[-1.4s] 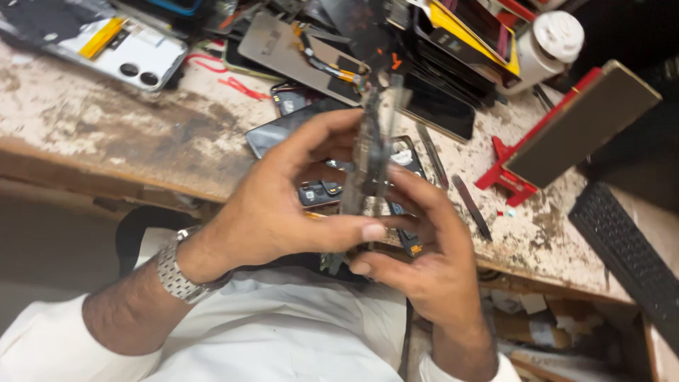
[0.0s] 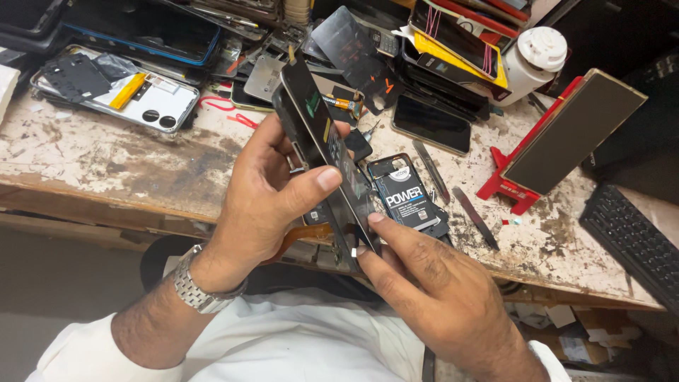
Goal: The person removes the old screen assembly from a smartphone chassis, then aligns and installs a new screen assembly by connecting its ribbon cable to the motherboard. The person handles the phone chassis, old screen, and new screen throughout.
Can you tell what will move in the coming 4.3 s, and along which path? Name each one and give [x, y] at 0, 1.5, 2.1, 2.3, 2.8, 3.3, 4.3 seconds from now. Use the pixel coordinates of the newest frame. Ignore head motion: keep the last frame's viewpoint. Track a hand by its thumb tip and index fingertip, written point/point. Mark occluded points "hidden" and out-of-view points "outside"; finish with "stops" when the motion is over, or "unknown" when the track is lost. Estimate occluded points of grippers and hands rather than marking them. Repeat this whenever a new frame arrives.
black screen assembly with ribbon cable: [331, 154] [332, 150] [336, 150] [335, 152] [332, 152] [327, 155] [333, 176]
left hand: [331, 173]/[326, 115] [345, 213]/[303, 97] [351, 217]/[302, 94] [352, 220]/[299, 100] [352, 218]/[294, 100] [355, 227]/[295, 101] [339, 209]/[315, 113]
right hand: [382, 278]/[372, 255] [399, 262]/[387, 242] [411, 254]/[396, 235] [407, 247]/[397, 233] [406, 248]/[397, 231] [410, 249]/[398, 237] [382, 265]/[380, 203]

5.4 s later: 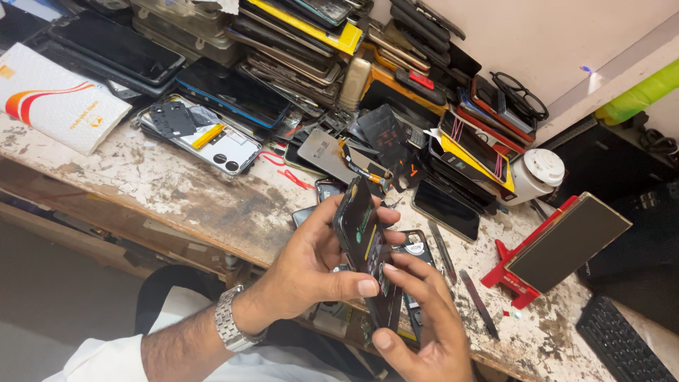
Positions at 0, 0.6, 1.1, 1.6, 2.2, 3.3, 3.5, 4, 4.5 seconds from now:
phone chassis with exposed motherboard: [356, 255] [353, 256] [384, 238] [337, 254] [312, 239] [316, 237] [319, 238] stops
left hand: [372, 286]/[376, 201] [358, 286]/[366, 208] [323, 207]/[353, 198] [298, 191]/[381, 209] [270, 190]/[348, 195] [276, 185]/[353, 198] [279, 185]/[354, 201] [279, 186]/[359, 206] [284, 185]/[358, 208]
right hand: [375, 331]/[389, 271] [372, 303]/[382, 248] [436, 266]/[388, 233] [401, 284]/[356, 253] [349, 320]/[368, 278] [338, 324]/[352, 315] [346, 321]/[358, 313] [345, 325]/[368, 302] [343, 327]/[358, 305]

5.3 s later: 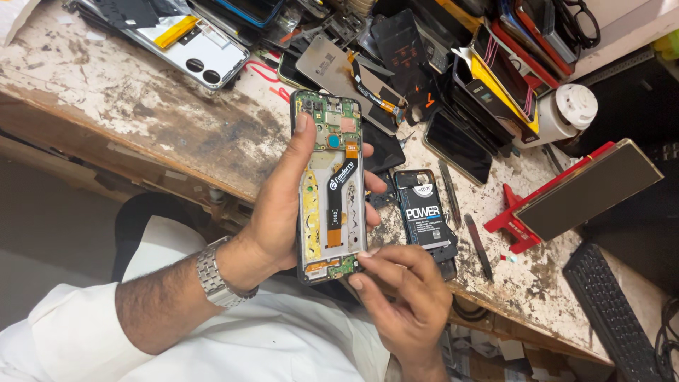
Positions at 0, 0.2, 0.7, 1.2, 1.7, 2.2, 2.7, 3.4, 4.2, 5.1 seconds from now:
phone chassis with exposed motherboard: [329, 187] [327, 187] [323, 186] [321, 189] [325, 196] [325, 224] [314, 219] [318, 232] [321, 231] [322, 227]
left hand: [293, 121]/[361, 135] [293, 121]/[359, 134] [286, 121]/[354, 133] [288, 128]/[348, 133] [279, 136]/[359, 139] [293, 226]/[346, 184] [281, 235]/[326, 201] [272, 216]/[344, 187] [271, 214]/[340, 182] [279, 230]/[340, 185]
right hand: [353, 277]/[367, 257] [356, 276]/[368, 256] [349, 271]/[356, 255] [345, 275]/[349, 257] [354, 275]/[370, 259] [336, 248]/[371, 204] [334, 240]/[364, 209] [357, 232]/[366, 225] [341, 238]/[379, 214] [344, 234]/[361, 212]

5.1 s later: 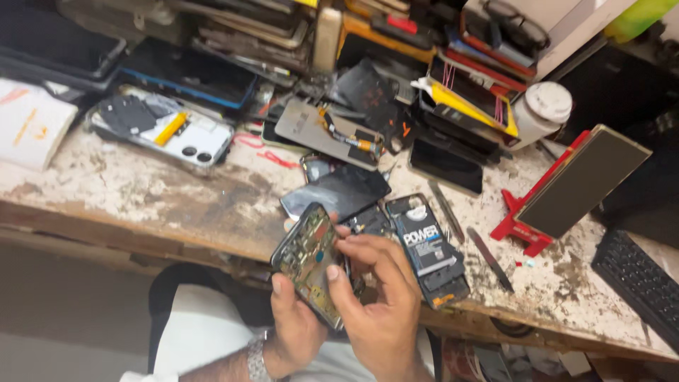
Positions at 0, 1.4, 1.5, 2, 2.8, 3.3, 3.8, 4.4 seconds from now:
left hand: [270, 275]/[327, 223] [275, 285]/[329, 228] [276, 285]/[330, 229] [275, 286]/[330, 230] [279, 289]/[331, 228] [278, 297]/[331, 232] [281, 299]/[332, 233] [284, 302]/[336, 233]
right hand: [333, 269]/[344, 245] [330, 274]/[336, 247] [329, 274]/[335, 248] [332, 275]/[338, 251] [331, 275]/[335, 250] [328, 282]/[331, 253] [339, 272]/[345, 253] [340, 273]/[344, 254]

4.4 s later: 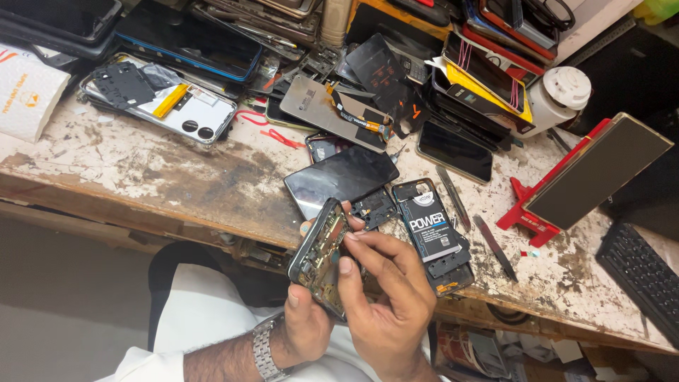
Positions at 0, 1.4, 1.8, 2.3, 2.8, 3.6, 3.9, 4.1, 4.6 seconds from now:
phone chassis with exposed motherboard: [321, 259] [314, 261] [313, 264] [309, 258] [321, 265] [325, 284] [328, 284] [328, 284] [324, 280]
left hand: [289, 287]/[342, 218] [290, 300]/[342, 226] [287, 306]/[339, 229] [263, 288]/[334, 223] [266, 223]/[345, 208] [295, 235]/[352, 239] [295, 237]/[351, 239] [288, 245]/[347, 243] [275, 270]/[333, 242]
right hand: [347, 259]/[352, 239] [336, 273]/[343, 246] [340, 280]/[337, 249] [334, 281]/[341, 244] [357, 256]/[365, 228] [351, 278]/[359, 251] [365, 287]/[374, 280] [369, 289]/[385, 265] [326, 300]/[372, 249]

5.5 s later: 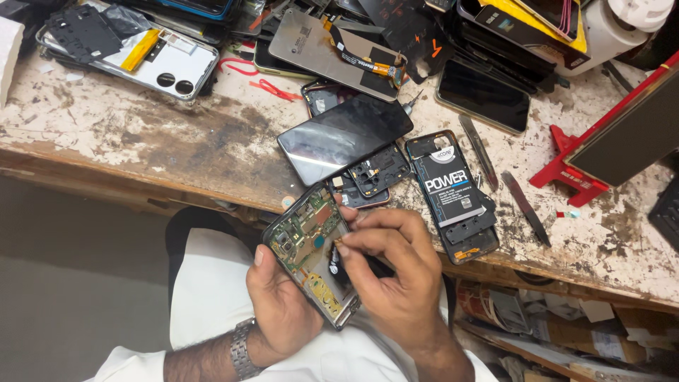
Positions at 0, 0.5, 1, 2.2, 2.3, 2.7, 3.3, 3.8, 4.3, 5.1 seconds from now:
left hand: [256, 247]/[327, 213] [251, 250]/[323, 199] [255, 259]/[318, 221] [256, 260]/[328, 205] [256, 260]/[329, 204] [260, 267]/[332, 209] [263, 274]/[331, 209] [268, 284]/[323, 210] [274, 291]/[328, 211] [275, 291]/[333, 209]
right hand: [346, 249]/[352, 238] [339, 268]/[381, 221] [336, 250]/[344, 212] [334, 271]/[357, 242] [336, 268]/[352, 239] [338, 260]/[346, 234] [337, 268]/[345, 235] [338, 272]/[343, 241] [339, 272]/[342, 243] [347, 270]/[351, 241]

